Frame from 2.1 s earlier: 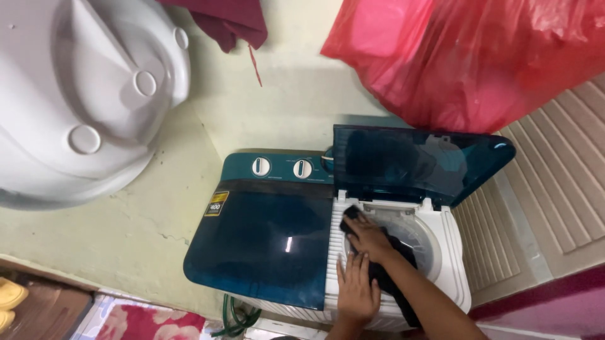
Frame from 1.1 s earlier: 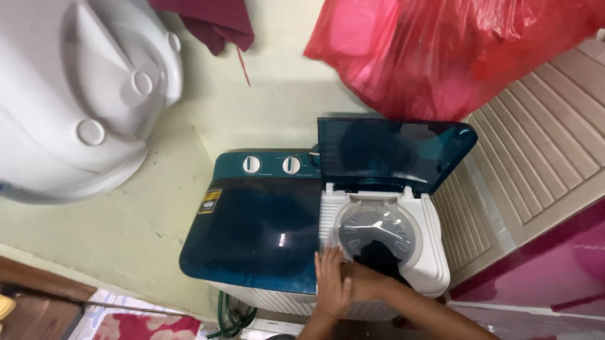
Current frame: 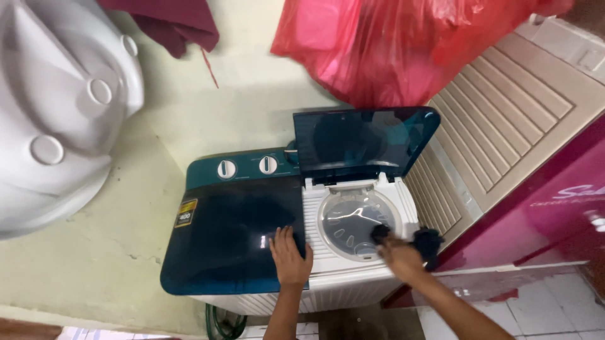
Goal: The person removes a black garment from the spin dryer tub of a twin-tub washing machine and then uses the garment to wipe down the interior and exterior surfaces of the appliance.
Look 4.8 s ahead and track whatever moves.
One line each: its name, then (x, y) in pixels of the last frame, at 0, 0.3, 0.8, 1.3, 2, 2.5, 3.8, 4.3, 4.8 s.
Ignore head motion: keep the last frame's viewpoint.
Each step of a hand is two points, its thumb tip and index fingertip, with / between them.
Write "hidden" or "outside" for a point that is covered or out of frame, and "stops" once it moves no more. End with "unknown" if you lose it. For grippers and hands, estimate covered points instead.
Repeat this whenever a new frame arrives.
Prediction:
black garment: (412, 242) (405, 242) (413, 231) (407, 209) (413, 232) (390, 225) (384, 228) stops
right hand: (380, 247)/(386, 245) (371, 250)/(375, 233) (393, 235)/(399, 218) (384, 199)/(389, 184) (376, 219)/(377, 204) (346, 223)/(343, 209) (336, 220)/(340, 207) (334, 215)/(339, 205) (333, 214)/(341, 206)

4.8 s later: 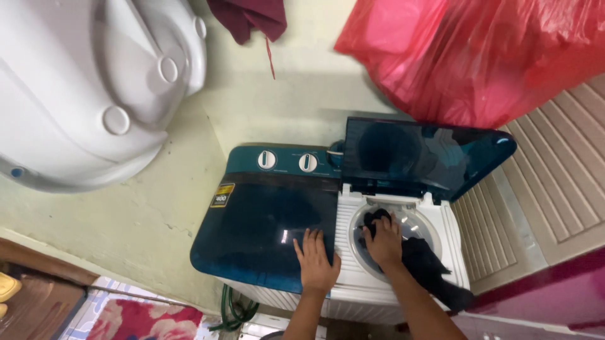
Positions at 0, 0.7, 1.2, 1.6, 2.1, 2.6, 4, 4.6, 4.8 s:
black garment: (413, 254) (414, 253) (413, 252) (415, 254) (414, 252) (415, 254) (413, 252) (431, 248) (438, 252)
right hand: (363, 227)/(372, 220) (362, 228)/(373, 218) (363, 230)/(370, 220) (363, 230)/(371, 221) (364, 230)/(370, 219) (364, 230)/(374, 218) (364, 232)/(372, 219) (409, 227)/(418, 212) (414, 235)/(420, 218)

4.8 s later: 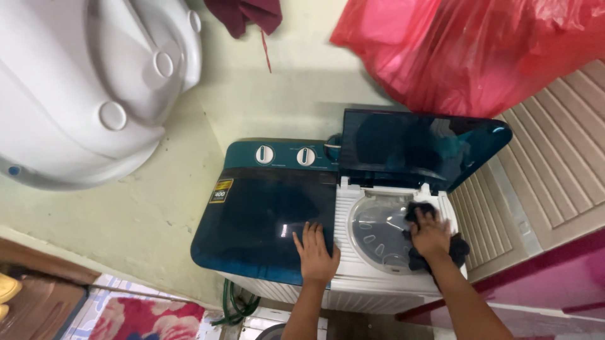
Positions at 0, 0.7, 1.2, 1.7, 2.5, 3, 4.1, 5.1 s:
black garment: (436, 242) (420, 236) (412, 235) (417, 239) (420, 250) (428, 256) (428, 243) (417, 257)
right hand: (412, 225)/(418, 209) (384, 211)/(390, 198) (370, 211)/(376, 202) (376, 229)/(374, 216) (375, 249)/(371, 240) (385, 259)/(382, 249) (426, 231)/(432, 219) (408, 256)/(405, 245)

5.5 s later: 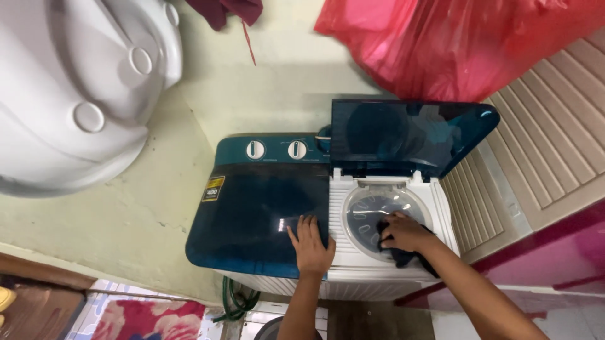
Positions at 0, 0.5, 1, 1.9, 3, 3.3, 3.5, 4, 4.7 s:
black garment: (402, 247) (403, 246) (405, 241) (416, 247) (419, 233) (418, 207) (385, 206) (411, 207) (396, 204)
right hand: (383, 248)/(385, 241) (379, 252)/(380, 247) (386, 247)/(389, 239) (401, 246)/(405, 237) (408, 238)/(410, 221) (392, 201)/(399, 190) (349, 205)/(350, 191) (386, 191)/(397, 183) (382, 208)/(385, 194)

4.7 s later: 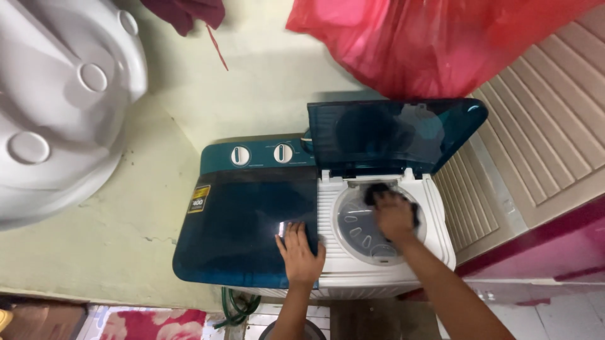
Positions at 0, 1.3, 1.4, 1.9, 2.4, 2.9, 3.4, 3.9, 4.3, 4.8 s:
black garment: (390, 203) (359, 255) (351, 241) (358, 214) (360, 226) (361, 230) (357, 200) (360, 199) (347, 226) (357, 238)
dark teal washer lid with yellow sticker: (250, 232) (250, 232) (250, 232) (250, 232) (251, 232) (240, 210) (235, 183) (232, 184) (230, 187) (236, 206)
left hand: (320, 243)/(301, 223) (321, 243)/(303, 223) (322, 241)/(304, 221) (322, 241)/(304, 221) (309, 289)/(315, 262) (297, 235)/(305, 218) (298, 196)/(303, 183) (294, 191)/(300, 178) (292, 196)/(297, 183) (296, 228)/(301, 214)
right hand: (376, 208)/(379, 193) (350, 241)/(353, 226) (341, 243)/(340, 227) (329, 204)/(327, 192) (342, 232)/(339, 215) (337, 236)/(334, 220) (321, 201)/(324, 190) (324, 197)/(326, 193) (336, 249)/(325, 236) (354, 262)/(340, 257)

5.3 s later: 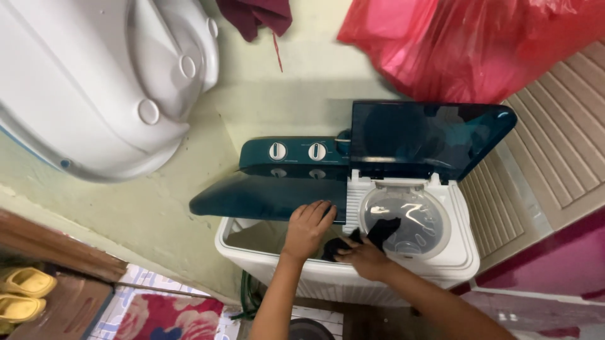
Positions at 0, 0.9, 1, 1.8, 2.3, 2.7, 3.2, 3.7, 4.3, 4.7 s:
black garment: (363, 239) (413, 250) (427, 252) (396, 239) (423, 232) (436, 238) (471, 277) (463, 271) hidden hidden
dark teal washer lid with yellow sticker: (274, 196) (275, 208) (276, 214) (278, 223) stops
round clear plastic inner lid: (405, 222) (405, 222) (405, 222) (405, 222) (405, 222) (405, 222) (404, 229) (407, 227) (425, 182) (415, 175)
left hand: (326, 221)/(332, 206) (324, 245)/(335, 227) (324, 258)/(334, 240) (329, 283)/(335, 257) (335, 286)/(333, 256) (376, 274)/(379, 258) (415, 272)/(409, 254) (414, 273)/(412, 251) (418, 195)/(409, 183) (413, 185)/(406, 178)
right hand: (352, 259)/(336, 260) (412, 271)/(399, 259) (430, 274)/(415, 261) (366, 241)/(357, 224) (412, 222)/(416, 204) (432, 245)/(435, 234) (491, 267)/(493, 260) (467, 262)/(467, 254) (368, 205)/(370, 197) (359, 218)/(357, 217)

